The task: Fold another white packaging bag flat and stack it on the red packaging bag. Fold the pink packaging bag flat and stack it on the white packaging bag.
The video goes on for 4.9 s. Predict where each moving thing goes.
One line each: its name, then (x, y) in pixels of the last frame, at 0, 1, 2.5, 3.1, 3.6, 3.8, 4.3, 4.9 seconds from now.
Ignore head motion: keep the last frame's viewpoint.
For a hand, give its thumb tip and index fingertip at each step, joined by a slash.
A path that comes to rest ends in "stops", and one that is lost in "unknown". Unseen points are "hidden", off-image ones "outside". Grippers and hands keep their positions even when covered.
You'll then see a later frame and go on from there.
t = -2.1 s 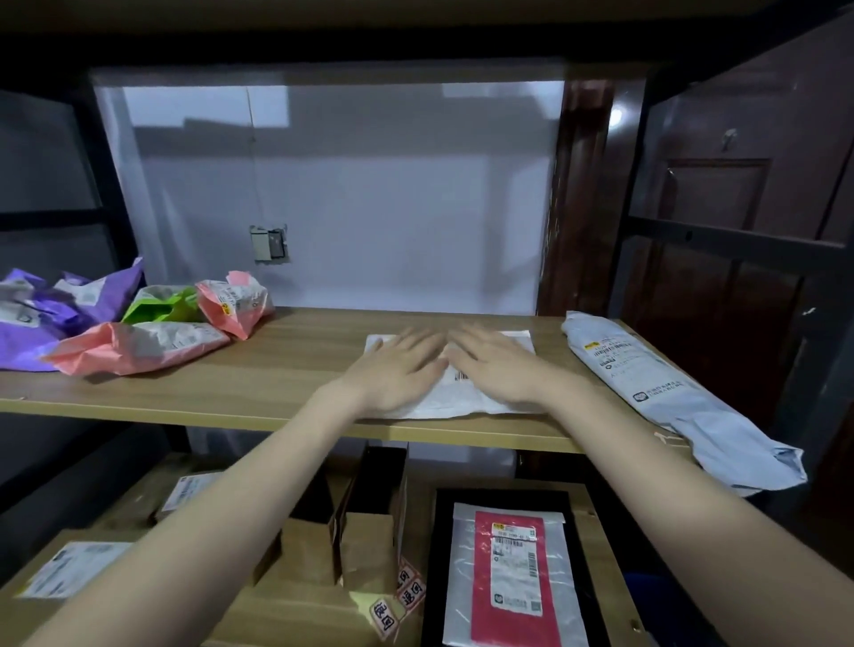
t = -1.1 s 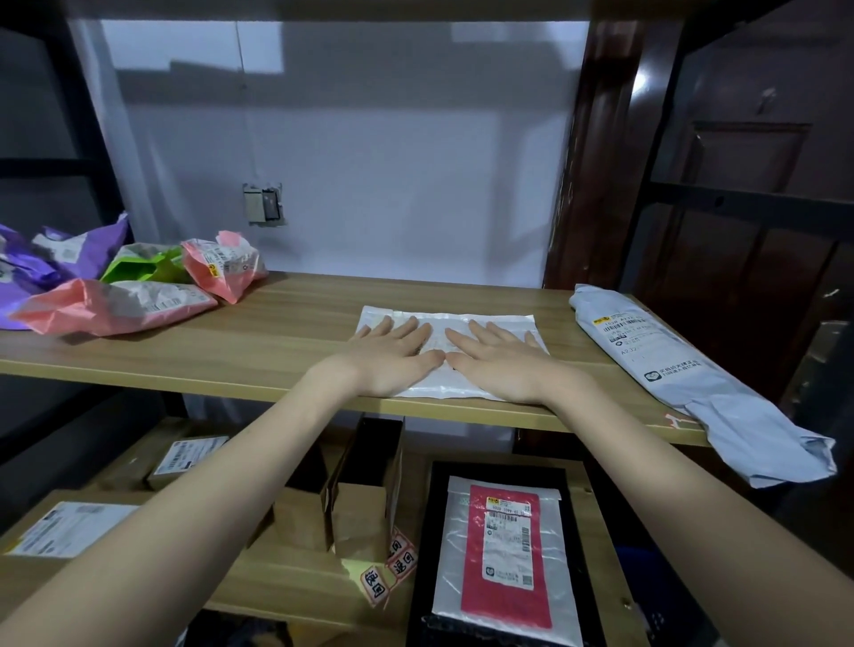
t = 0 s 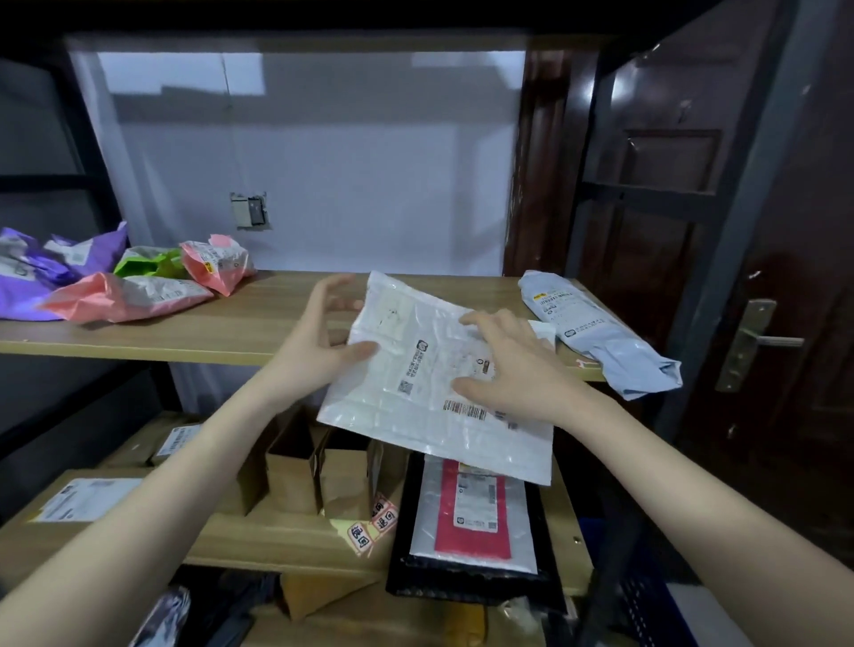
white packaging bag: (440, 376) (469, 522) (470, 504) (466, 488) stops
narrow pink packaging bag: (127, 296) (127, 296) (127, 296) (127, 296) (127, 296) (127, 296) (127, 296) (154, 262)
left hand: (379, 343)/(362, 280) (409, 459)/(409, 436) (461, 511)/(454, 465) (451, 487)/(453, 418) (365, 392)/(370, 301) (303, 331)/(295, 242) (137, 308)/(119, 241) (116, 247)/(114, 252)
right hand: (450, 377)/(454, 316) (509, 507)/(510, 501) (464, 516)/(474, 475) (466, 473)/(471, 413) (423, 379)/(413, 333) (382, 325)/(376, 281) (259, 274)/(253, 237) (250, 276)/(245, 245)

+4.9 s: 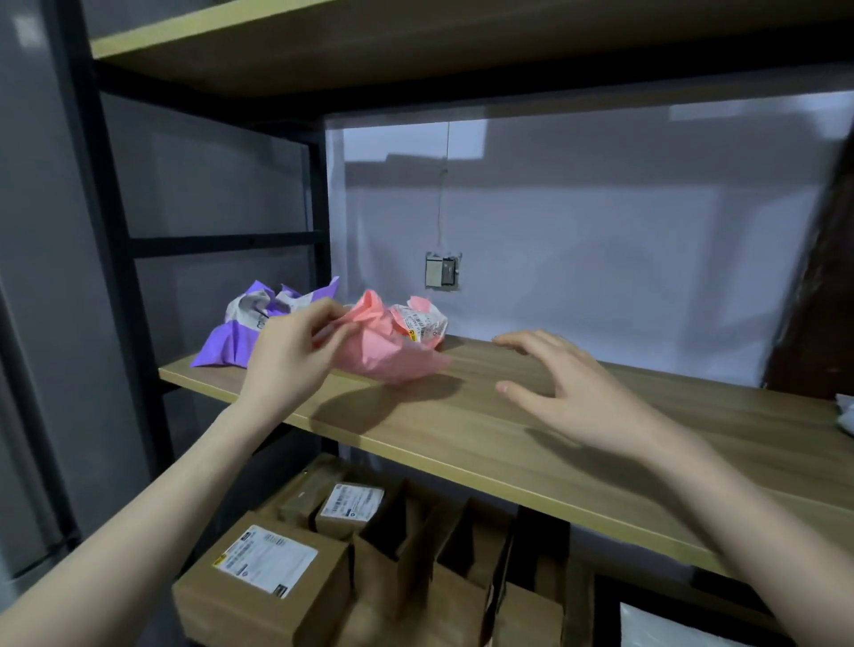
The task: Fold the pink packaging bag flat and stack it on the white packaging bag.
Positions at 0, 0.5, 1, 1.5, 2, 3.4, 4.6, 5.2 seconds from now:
narrow pink packaging bag: (383, 341) (584, 356) (691, 435) (690, 482) (671, 488) (736, 517) outside outside
left hand: (354, 324)/(351, 328) (514, 300)/(510, 301) (602, 411)/(589, 414) (682, 419)/(688, 395) (678, 463)/(658, 425) (675, 466)/(633, 410) outside outside
right hand: (493, 379)/(486, 335) (636, 370)/(633, 351) (828, 478)/(813, 464) (718, 441)/(685, 410) (687, 473)/(670, 427) (714, 509)/(708, 425) outside outside

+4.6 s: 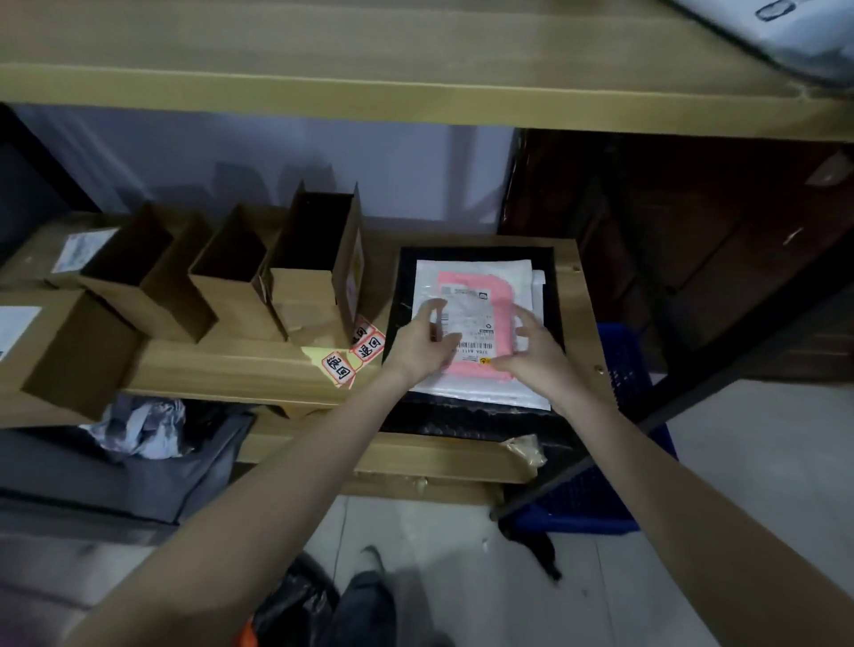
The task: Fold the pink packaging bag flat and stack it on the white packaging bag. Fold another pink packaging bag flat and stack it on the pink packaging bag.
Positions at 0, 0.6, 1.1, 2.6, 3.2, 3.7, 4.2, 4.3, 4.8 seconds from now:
left hand: (459, 335)/(443, 303) (457, 338)/(454, 288) (420, 330)/(421, 217) outside outside outside outside outside outside
right hand: (493, 364)/(508, 302) (493, 358)/(498, 300) (491, 312)/(480, 227) outside outside outside outside outside outside

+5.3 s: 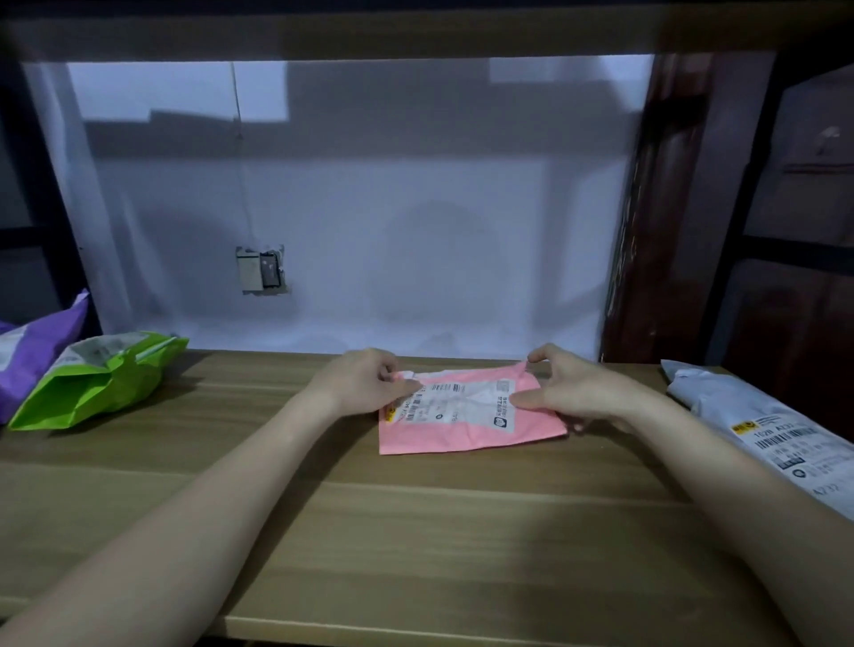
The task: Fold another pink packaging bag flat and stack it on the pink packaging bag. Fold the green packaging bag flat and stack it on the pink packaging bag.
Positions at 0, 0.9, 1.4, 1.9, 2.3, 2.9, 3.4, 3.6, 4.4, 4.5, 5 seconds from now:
wide pink packaging bag: (467, 410) (465, 415) (461, 416) (496, 442) (600, 583) outside outside outside outside outside outside
left hand: (422, 381)/(397, 386) (461, 401)/(465, 385) (457, 402)/(439, 345) (458, 400)/(460, 343) (606, 574)/(583, 495) outside outside outside outside outside outside
right hand: (510, 397)/(522, 364) (465, 408)/(462, 374) (458, 417)/(459, 379) (496, 442)/(517, 373) (714, 550)/(723, 541) outside outside outside outside outside outside

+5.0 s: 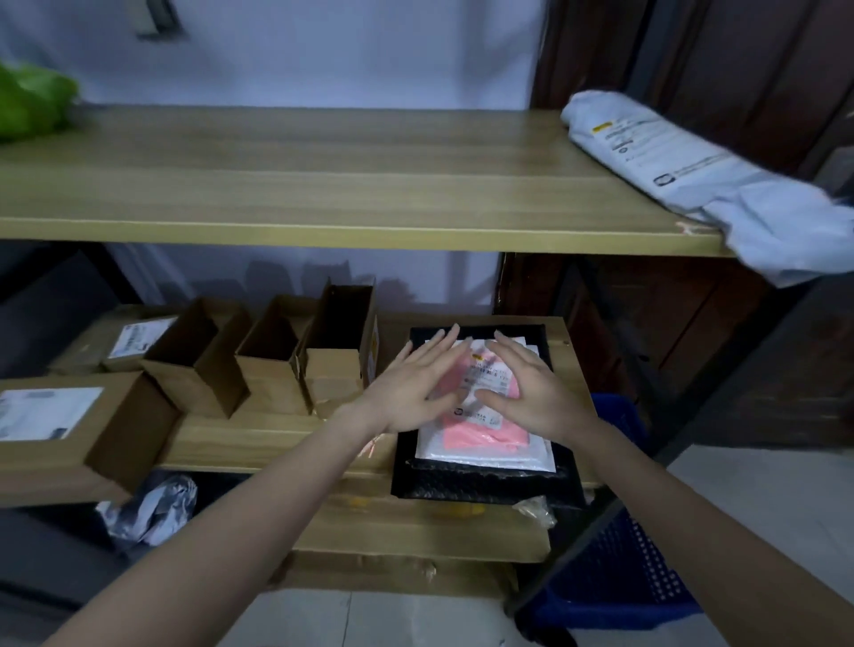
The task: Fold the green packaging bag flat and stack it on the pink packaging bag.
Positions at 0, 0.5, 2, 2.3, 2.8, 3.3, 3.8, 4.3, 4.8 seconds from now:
green packaging bag: (29, 101) (29, 101) (15, 94) (135, 53) (255, 28) (311, 77) (320, 149) (343, 182) (339, 181)
left hand: (461, 391)/(470, 334) (376, 354)/(393, 261) outside/(13, 48) outside outside outside (219, 62)/(244, 88) (324, 131)/(346, 126) (322, 131)/(340, 117)
right hand: (473, 387)/(481, 335) (423, 351)/(411, 272) (117, 55)/(104, 14) (179, 17)/outside outside (363, 1)/(372, 17) (442, 120)/(385, 124) (319, 137)/(329, 120) (317, 141)/(329, 115)

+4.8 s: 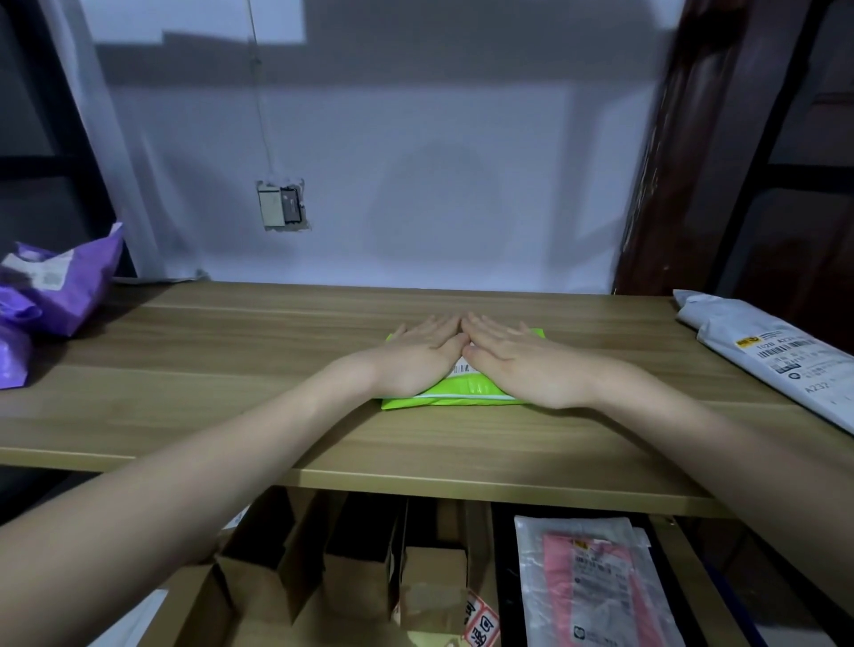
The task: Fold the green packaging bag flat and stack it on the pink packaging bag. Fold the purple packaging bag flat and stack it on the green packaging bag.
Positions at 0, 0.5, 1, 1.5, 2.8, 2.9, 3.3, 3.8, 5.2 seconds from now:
green packaging bag: (464, 371) (462, 372) (490, 384) (808, 632) (608, 607) (609, 610) (599, 609) (598, 608) outside
left hand: (463, 333)/(469, 312) (463, 335)/(464, 311) (491, 354)/(479, 318) (739, 507)/(727, 345) (616, 645)/(587, 578) (607, 630)/(582, 575) (593, 626)/(572, 573) (593, 626)/(570, 576) outside/(448, 453)
right hand: (463, 347)/(463, 313) (464, 350)/(461, 315) (472, 370)/(456, 307) (730, 503)/(784, 512) (623, 639)/(630, 588) (620, 630)/(629, 574) (597, 626)/(594, 573) (596, 629)/(593, 573) outside/(565, 506)

